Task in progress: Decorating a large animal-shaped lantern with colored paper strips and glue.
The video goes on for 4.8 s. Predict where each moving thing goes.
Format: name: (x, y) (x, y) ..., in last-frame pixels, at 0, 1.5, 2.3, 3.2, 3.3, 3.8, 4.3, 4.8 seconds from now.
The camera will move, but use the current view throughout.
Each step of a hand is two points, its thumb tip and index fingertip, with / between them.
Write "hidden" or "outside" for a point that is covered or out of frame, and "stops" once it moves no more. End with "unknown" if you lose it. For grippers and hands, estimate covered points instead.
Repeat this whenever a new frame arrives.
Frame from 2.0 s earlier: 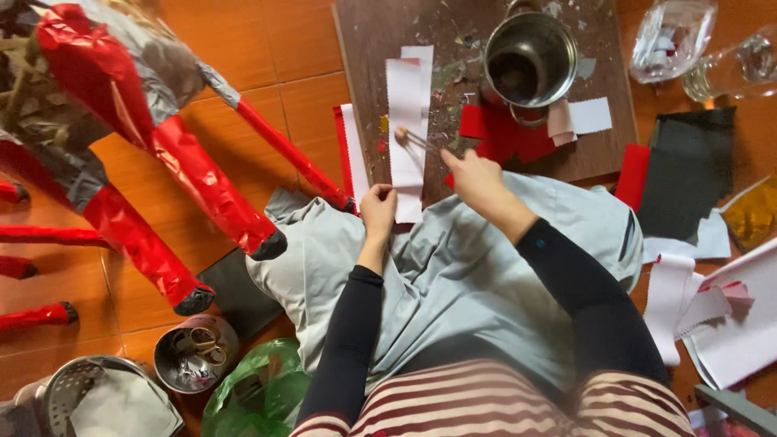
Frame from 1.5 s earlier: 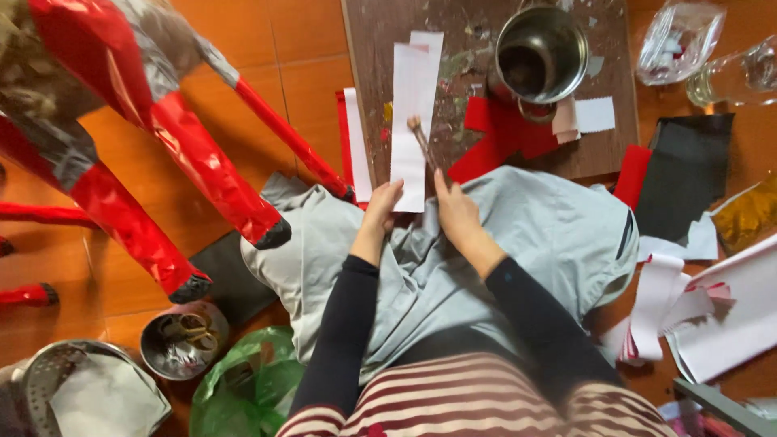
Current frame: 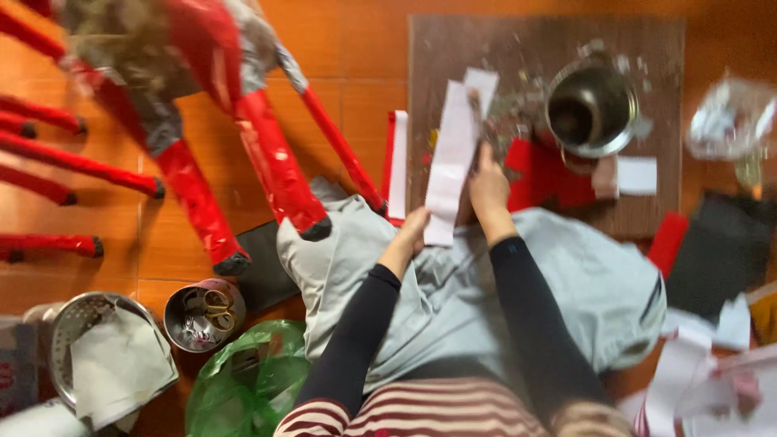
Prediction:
wooden glue brush sticks: (481, 125) (570, 166) stops
clear glass mug: (755, 172) (755, 172) (749, 236) (656, 344) (639, 385) (630, 417) (633, 406) (651, 407)
red paper strip with white back: (450, 164) (399, 166) (407, 168) (422, 163) stops
left hand: (433, 209)/(443, 209) (360, 191)/(385, 215) (369, 189)/(390, 213) (382, 185)/(403, 204) stops
right hand: (480, 170)/(486, 143) (769, 249)/outside (738, 244)/(732, 252) (724, 409)/(737, 381) outside/(732, 435) outside outside outside

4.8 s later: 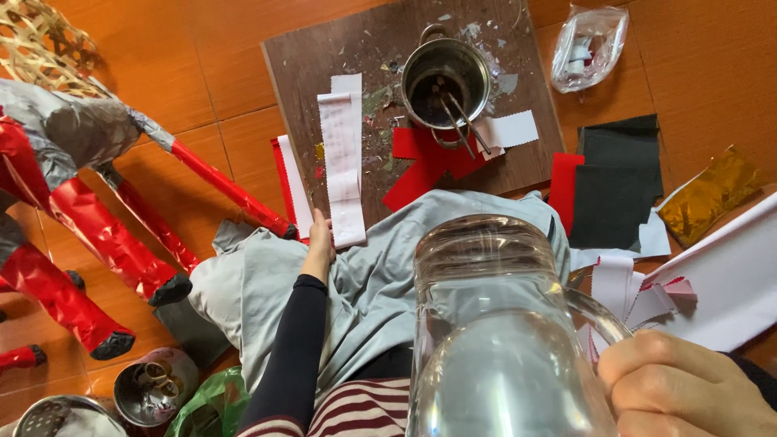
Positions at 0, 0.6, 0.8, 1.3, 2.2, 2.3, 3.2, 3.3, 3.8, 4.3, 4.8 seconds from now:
clear glass mug: (504, 340) (562, 333) (606, 321) (730, 66) (606, 65) stops
red paper strip with white back: (342, 169) (335, 168) (334, 165) (343, 172) (354, 170) (350, 164) (233, 309) (207, 349) (94, 261) (17, 256) (15, 227)
left hand: (314, 207)/(342, 214) (308, 206)/(336, 215) (307, 208)/(336, 217) (317, 209)/(345, 219) (348, 212)/(359, 209) (346, 198)/(361, 194) (132, 336)/(136, 311) (123, 389)/(117, 370) (125, 297)/(132, 282) outside outside/(1, 263)
right hand: (602, 430)/(634, 423) outside/(677, 423) (637, 386)/(667, 353) (709, 103)/(724, 114) (624, 119)/(646, 104) (547, 147)/(543, 138) (344, 300)/(341, 283) (333, 314)/(322, 297) (19, 259)/(26, 260) (3, 183)/(7, 179) (23, 178)/(26, 183)

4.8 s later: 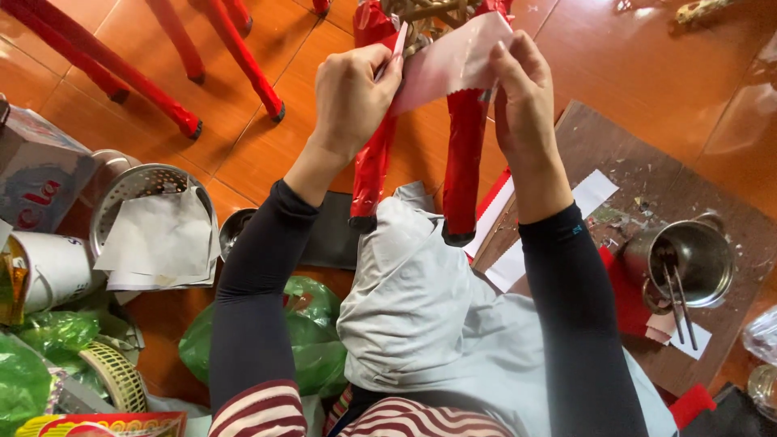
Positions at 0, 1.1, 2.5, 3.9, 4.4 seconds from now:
red paper strip with white back: (437, 67) (407, 50) (379, 71) (387, 82) (384, 77)
left hand: (397, 55)/(389, 73) (403, 89)/(418, 39) (352, 12)/(364, 16) (399, 142)/(363, 101) (393, 143)/(375, 108)
right hand: (494, 50)/(492, 55) outside/(415, 20) (398, 64)/(407, 56) (426, 83)/(417, 45) (489, 118)/(512, 65)

